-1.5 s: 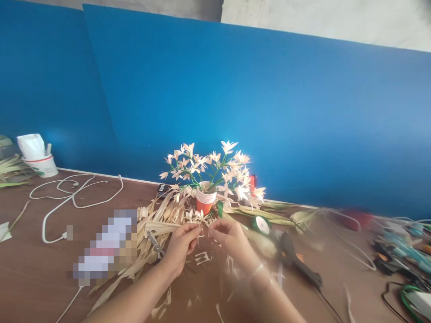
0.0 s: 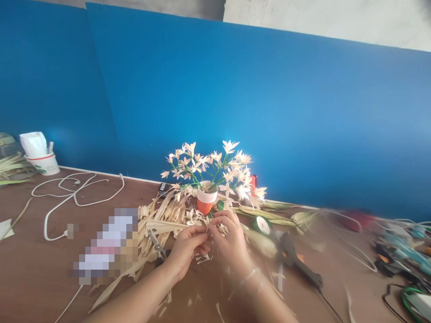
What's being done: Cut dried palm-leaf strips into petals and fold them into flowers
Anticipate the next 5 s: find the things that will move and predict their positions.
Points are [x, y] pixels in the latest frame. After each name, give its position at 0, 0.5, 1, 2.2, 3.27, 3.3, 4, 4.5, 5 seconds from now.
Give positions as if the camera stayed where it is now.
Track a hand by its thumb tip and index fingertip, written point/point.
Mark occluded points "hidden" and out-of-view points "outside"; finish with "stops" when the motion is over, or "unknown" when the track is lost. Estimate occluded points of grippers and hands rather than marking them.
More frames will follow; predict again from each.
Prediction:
small folded palm-leaf flower: [208, 227] [208, 227] [206, 226] [203, 226] [210, 235] stops
left hand: [212, 234]/[210, 232] [212, 231]/[211, 233] [212, 231]/[209, 235] [200, 231]/[203, 232] [210, 238]/[209, 238] [210, 238]/[209, 239] [212, 237]/[210, 238] [215, 237]/[211, 241] [216, 240]/[215, 243]
right hand: [215, 225]/[211, 227] [214, 226]/[210, 228] [213, 228]/[209, 229] [202, 233]/[203, 241] [216, 228]/[215, 234] [216, 228]/[214, 234] [213, 232]/[211, 226] [215, 237]/[210, 229] [219, 239]/[211, 233]

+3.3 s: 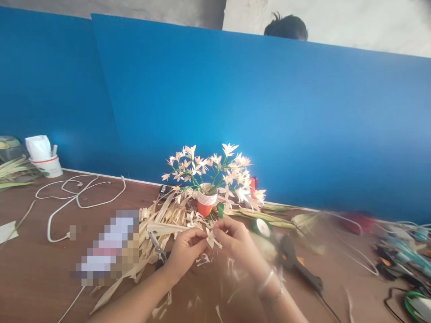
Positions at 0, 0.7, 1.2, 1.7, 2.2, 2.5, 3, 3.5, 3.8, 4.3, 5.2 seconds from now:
small folded palm-leaf flower: [210, 237] [209, 236] [208, 235] [210, 238] [209, 239] [209, 239] [208, 239] [208, 236] [208, 234] [207, 235] [210, 246]
left hand: [210, 240]/[209, 241] [211, 239]/[210, 240] [214, 239]/[211, 243] [216, 242]/[215, 245] [217, 245]/[211, 245] [214, 245]/[211, 245] [208, 246]/[204, 250] [208, 241]/[206, 242] [209, 241]/[207, 240] [204, 243]/[203, 245] [212, 251]/[211, 257]
right hand: [215, 230]/[214, 236] [213, 234]/[211, 228] [215, 239]/[210, 231] [218, 241]/[211, 235] [218, 243]/[211, 234] [217, 242]/[210, 234] [218, 243]/[210, 235] [212, 237]/[218, 251] [210, 242]/[214, 252] [213, 245]/[214, 252] [219, 241]/[215, 244]

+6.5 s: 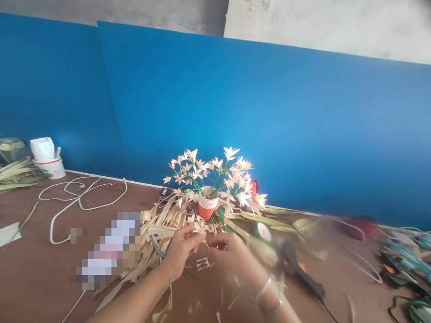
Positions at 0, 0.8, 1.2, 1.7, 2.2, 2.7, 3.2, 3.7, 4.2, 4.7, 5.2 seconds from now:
small folded palm-leaf flower: [201, 228] [195, 223] [194, 221] [194, 216] [187, 209] [193, 215] [194, 216] [195, 219] [197, 221] stops
black-handled scissors: [159, 251] [159, 251] [159, 251] [165, 265] [188, 259] [227, 248] [222, 247] [223, 250] [216, 254] stops
left hand: [206, 233]/[201, 241] [204, 228]/[199, 235] [201, 224]/[196, 234] [197, 220]/[195, 223] [194, 214]/[190, 217] [197, 220]/[193, 223] [198, 222]/[193, 225] [200, 224]/[195, 227] [203, 228]/[199, 229] [202, 228]/[198, 229] [204, 230]/[199, 231]
right hand: [213, 251]/[206, 255] [246, 247]/[241, 253] [211, 263]/[206, 270] [168, 273]/[168, 266] [196, 268]/[187, 256] [234, 256]/[223, 251] [232, 257]/[223, 250] [231, 259]/[223, 252] [223, 260]/[221, 266] [221, 260]/[214, 258] [221, 261]/[212, 259]

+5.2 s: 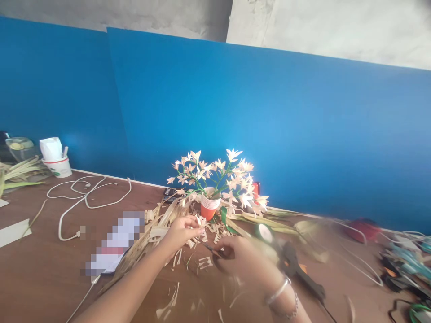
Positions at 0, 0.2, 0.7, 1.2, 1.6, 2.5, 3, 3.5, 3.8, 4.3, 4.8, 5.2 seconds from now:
small folded palm-leaf flower: [201, 223] [201, 223] [199, 219] [205, 228] [209, 234] [207, 234] [207, 234] [208, 235] [209, 236] [210, 234] [208, 229] [207, 225]
black-handled scissors: [217, 252] [217, 252] [225, 257] [215, 260] [218, 264] stops
left hand: [207, 230]/[202, 231] [207, 230]/[202, 231] [204, 224]/[201, 226] [205, 231]/[206, 234] [203, 238]/[207, 240] [203, 233]/[208, 236] [201, 232]/[207, 235] [204, 234]/[208, 241] [204, 235]/[207, 242] [209, 236]/[211, 232] [206, 231]/[209, 237] [200, 232]/[205, 236]
right hand: [223, 260]/[215, 258] [225, 260]/[217, 260] [230, 263]/[226, 259] [221, 264]/[226, 264] [212, 236]/[220, 248] [211, 237]/[217, 248] [211, 237]/[217, 248] [213, 236]/[218, 245] [214, 235]/[218, 242] [215, 231]/[219, 240] [218, 222]/[220, 236] [210, 237]/[204, 235]

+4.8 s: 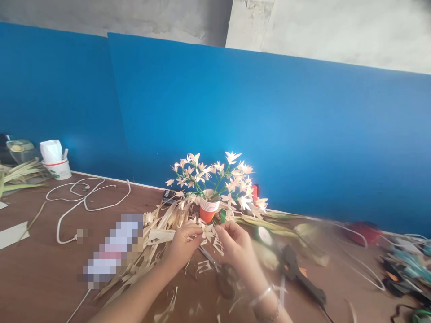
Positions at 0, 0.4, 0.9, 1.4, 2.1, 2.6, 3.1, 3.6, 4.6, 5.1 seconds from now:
small folded palm-leaf flower: [207, 231] [206, 228] [208, 234] [212, 246] [213, 247] [206, 230] [206, 234] [201, 228] [197, 229] hidden
left hand: [205, 234]/[208, 240] [199, 235]/[204, 239] [206, 235]/[208, 242] [215, 249]/[213, 255] [212, 247]/[212, 256] [204, 234]/[203, 245] [204, 235]/[204, 244] [206, 234]/[209, 236] [199, 236]/[200, 230] [189, 226]/[195, 224]
right hand: [217, 225]/[219, 239] [209, 240]/[203, 238] [219, 225]/[217, 235] [216, 230]/[216, 233] [216, 233]/[216, 241] [204, 242]/[211, 250] [211, 234]/[217, 243] [212, 230]/[214, 238] [223, 233]/[219, 234] [219, 238]/[212, 230]

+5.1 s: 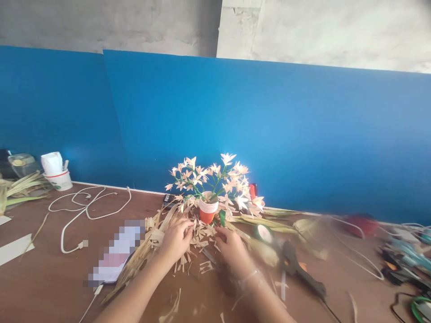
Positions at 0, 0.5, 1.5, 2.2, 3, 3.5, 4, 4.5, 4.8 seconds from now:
black-handled scissors: [216, 265] [216, 265] hidden [232, 264] [223, 263] [205, 262] [206, 260] [207, 259] [219, 256]
wide dried palm-leaf strip: [158, 237] [168, 241] [184, 249] [191, 245] [187, 240] [178, 237] [185, 242] [186, 239] [198, 234]
left hand: [190, 228]/[195, 226] [186, 226]/[191, 226] [181, 249]/[188, 249] [194, 214]/[192, 212] [199, 236]/[199, 232] [190, 229]/[189, 224] [196, 233]/[195, 228] [197, 232]/[196, 229] [206, 228]/[206, 225]

